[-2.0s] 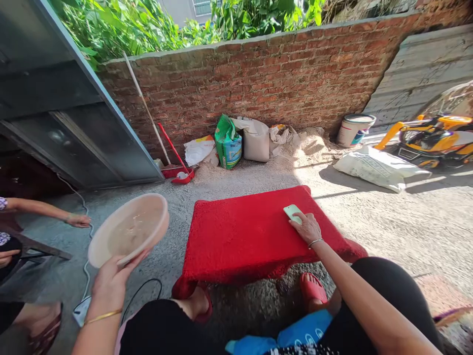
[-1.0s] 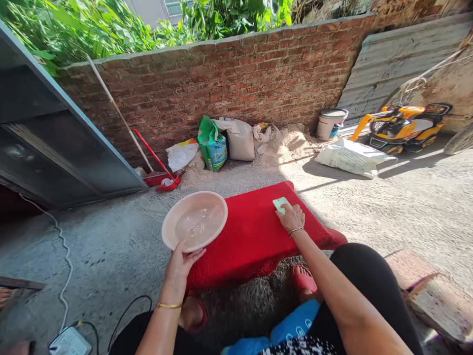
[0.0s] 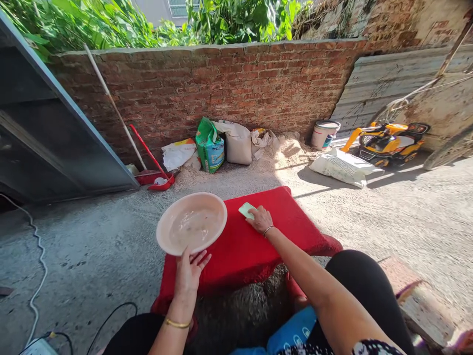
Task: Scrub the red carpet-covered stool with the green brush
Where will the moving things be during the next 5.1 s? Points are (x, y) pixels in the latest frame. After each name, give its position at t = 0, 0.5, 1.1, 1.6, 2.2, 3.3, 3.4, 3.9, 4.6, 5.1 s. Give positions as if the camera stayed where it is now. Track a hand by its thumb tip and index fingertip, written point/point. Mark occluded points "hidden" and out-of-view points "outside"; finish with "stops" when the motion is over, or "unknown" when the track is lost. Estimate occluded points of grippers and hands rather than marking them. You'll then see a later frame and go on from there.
light green scrub brush: (248, 211) (252, 200) (294, 192) (239, 220) (259, 226) (237, 240) (233, 243) (299, 216) (266, 234) (295, 230)
right hand: (247, 218)/(249, 211) (249, 204)/(253, 200) (288, 195)/(295, 194) (239, 229)/(240, 221) (260, 235)/(261, 227) (239, 252)/(241, 242) (235, 255)/(237, 246) (295, 220)/(301, 218) (267, 244)/(268, 236) (293, 238)/(297, 233)

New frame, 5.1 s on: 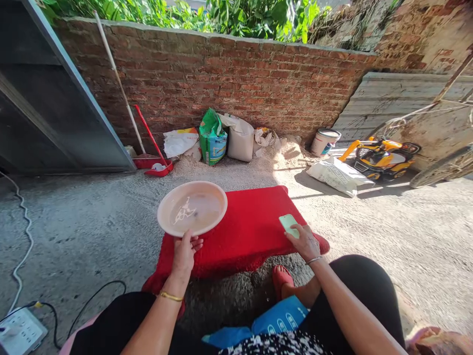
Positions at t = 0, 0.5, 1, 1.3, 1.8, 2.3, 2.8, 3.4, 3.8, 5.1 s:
light green scrub brush: (289, 226) (278, 240) (256, 244) (216, 258) (296, 234) (212, 249) (300, 228) (215, 241) (303, 224) (277, 229)
left hand: (193, 230)/(192, 232) (193, 230)/(193, 232) (193, 230)/(192, 231) (193, 229)/(193, 230) (193, 229)/(191, 230) (190, 231)/(190, 234) (187, 229)/(189, 235) (180, 228)/(181, 238) (184, 228)/(184, 238) (185, 229)/(184, 236)
right hand: (286, 233)/(290, 229) (277, 251)/(279, 243) (256, 255)/(258, 246) (217, 275)/(219, 261) (291, 239)/(297, 235) (215, 264)/(215, 251) (294, 230)/(301, 228) (218, 252)/(219, 240) (298, 226)/(306, 225) (275, 236)/(279, 230)

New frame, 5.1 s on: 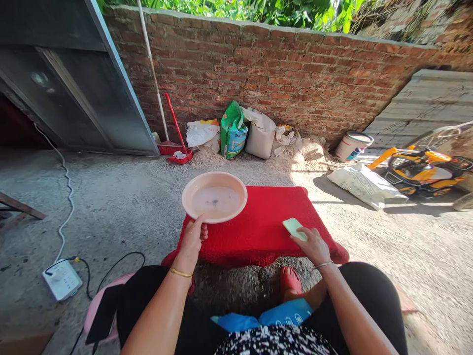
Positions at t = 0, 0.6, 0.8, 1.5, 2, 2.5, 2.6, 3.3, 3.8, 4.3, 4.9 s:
light green scrub brush: (295, 229) (233, 229) (271, 216) (264, 227) (328, 221) (279, 230) (295, 225) (260, 220) (306, 213) (272, 212) (306, 213)
left hand: (206, 215)/(204, 221) (196, 215)/(194, 219) (197, 214)/(195, 219) (200, 211)/(198, 212) stops
right hand: (292, 235)/(296, 231) (236, 239)/(236, 228) (272, 224)/(274, 217) (268, 236)/(268, 227) (323, 223)/(329, 223) (283, 239)/(282, 231) (298, 234)/(298, 227) (262, 230)/(264, 222) (304, 218)/(309, 217) (272, 221)/(275, 216) (303, 218)/(308, 217)

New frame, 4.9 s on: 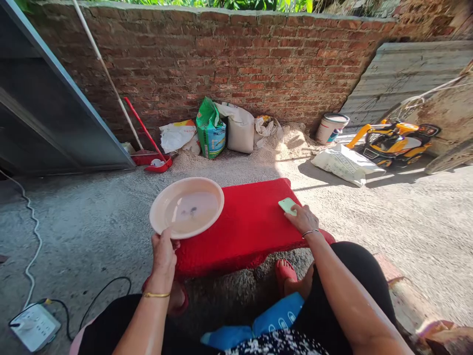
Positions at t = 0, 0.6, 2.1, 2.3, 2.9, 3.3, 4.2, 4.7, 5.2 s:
light green scrub brush: (288, 207) (255, 211) (240, 232) (267, 220) (251, 231) (258, 238) (231, 230) (293, 204) (245, 206)
right hand: (286, 213)/(291, 210) (256, 220)/(259, 214) (241, 241)/(244, 233) (266, 226)/(271, 220) (253, 241)/(255, 234) (262, 249)/(263, 239) (234, 240)/(235, 229) (288, 208)/(295, 208) (243, 216)/(245, 211)

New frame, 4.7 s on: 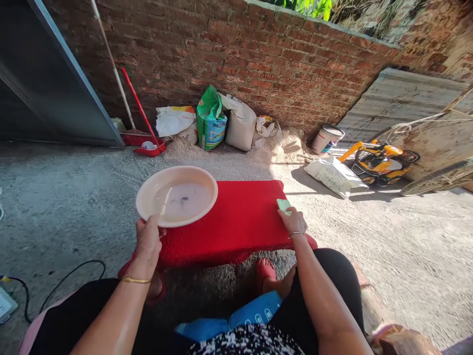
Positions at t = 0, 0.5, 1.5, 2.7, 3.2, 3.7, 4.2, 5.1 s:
light green scrub brush: (284, 206) (238, 203) (249, 190) (234, 204) (245, 195) (255, 188) (246, 193) (238, 194)
right hand: (279, 210)/(285, 210) (234, 212)/(237, 207) (249, 198)/(251, 194) (236, 213)/(237, 207) unknown

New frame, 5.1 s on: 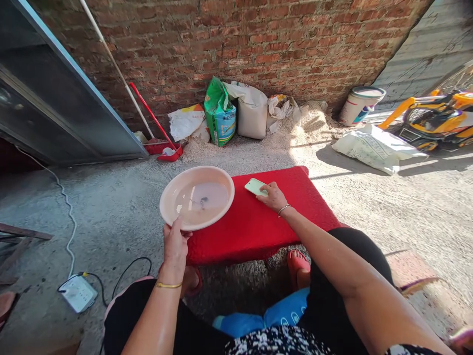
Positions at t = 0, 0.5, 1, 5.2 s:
light green scrub brush: (256, 187) (321, 179) (257, 197) (264, 203)
right hand: (258, 197)/(259, 191) (318, 184)/(322, 184) (260, 206)/(261, 198) (264, 217)/(266, 204)

